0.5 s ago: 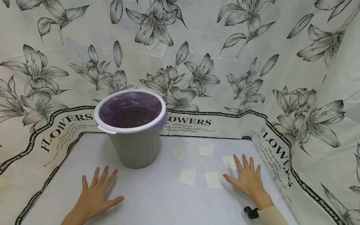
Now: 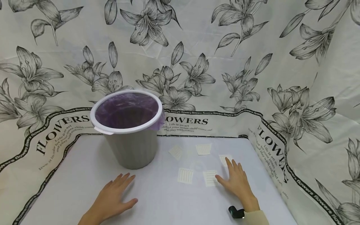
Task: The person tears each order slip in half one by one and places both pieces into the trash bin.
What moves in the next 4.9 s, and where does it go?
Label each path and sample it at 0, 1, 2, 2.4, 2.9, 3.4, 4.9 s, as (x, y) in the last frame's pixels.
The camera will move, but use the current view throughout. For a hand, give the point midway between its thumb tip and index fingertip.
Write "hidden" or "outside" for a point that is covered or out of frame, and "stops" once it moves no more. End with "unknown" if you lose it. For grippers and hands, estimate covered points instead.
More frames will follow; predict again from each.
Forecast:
left hand: (142, 187) (179, 170) (184, 161) (184, 164) (186, 165) stops
right hand: (226, 166) (202, 164) (197, 163) (196, 166) (196, 169) (195, 169) (191, 170)

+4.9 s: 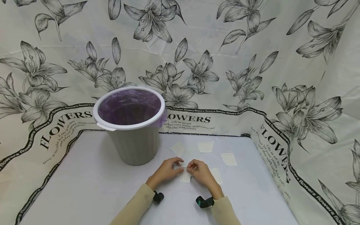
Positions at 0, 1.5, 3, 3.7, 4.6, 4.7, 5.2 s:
white paper order slip: (186, 175) (182, 178) (179, 180) (178, 180) (175, 174) stops
left hand: (189, 164) (188, 168) (187, 168) (185, 168) (183, 165) (183, 165) (178, 162)

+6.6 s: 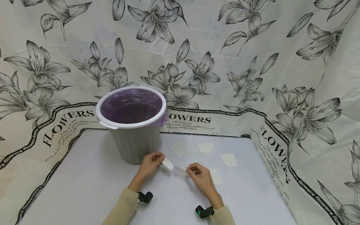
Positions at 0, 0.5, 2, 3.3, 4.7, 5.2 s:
white paper order slip: (179, 170) (182, 172) (179, 176) (172, 160) (162, 140) (152, 120)
left hand: (170, 157) (170, 156) (167, 165) (157, 161) (145, 144) (139, 124)
right hand: (192, 169) (193, 170) (190, 172) (183, 156) (176, 136) (167, 118)

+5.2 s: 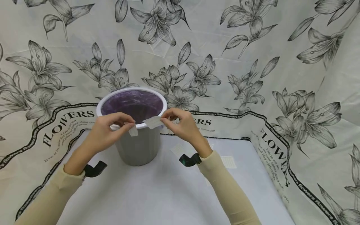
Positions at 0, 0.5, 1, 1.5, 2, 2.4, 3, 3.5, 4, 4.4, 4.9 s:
white paper order slip: (153, 122) (146, 112) (146, 109) hidden hidden hidden hidden hidden hidden hidden hidden
left hand: (140, 125) (135, 112) (128, 110) (126, 109) (134, 111) (147, 111) (179, 139) (181, 157) (178, 159) (178, 163) (175, 166)
right hand: (168, 119) (160, 109) (155, 103) (155, 105) (169, 110) (181, 118) (195, 131) (196, 141) (192, 145) (188, 146) (187, 149)

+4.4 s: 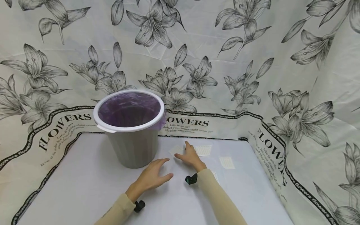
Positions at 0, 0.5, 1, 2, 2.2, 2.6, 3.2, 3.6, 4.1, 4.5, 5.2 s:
white paper order slip: (177, 151) (176, 151) (176, 154) (174, 165) (171, 167) (171, 172) (174, 180) (173, 184) (171, 188) (170, 186) (168, 186)
left hand: (176, 165) (173, 167) (170, 167) (174, 165) (175, 165) (174, 163) (176, 171) (175, 174) (176, 178) (175, 178) (173, 177)
right hand: (186, 147) (185, 150) (185, 154) (183, 159) (181, 163) (178, 168) (179, 170) (178, 174) (178, 178) stops

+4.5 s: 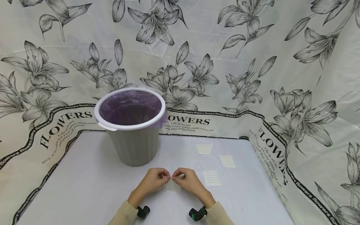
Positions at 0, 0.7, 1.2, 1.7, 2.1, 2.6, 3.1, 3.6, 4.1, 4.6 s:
left hand: (175, 177) (174, 175) (174, 174) (174, 174) (174, 174) (174, 174) (175, 176) (178, 178) (173, 175) (169, 171)
right hand: (179, 176) (178, 178) (179, 176) (179, 175) (179, 175) (178, 176) (179, 177) (181, 174) (183, 172) (179, 169)

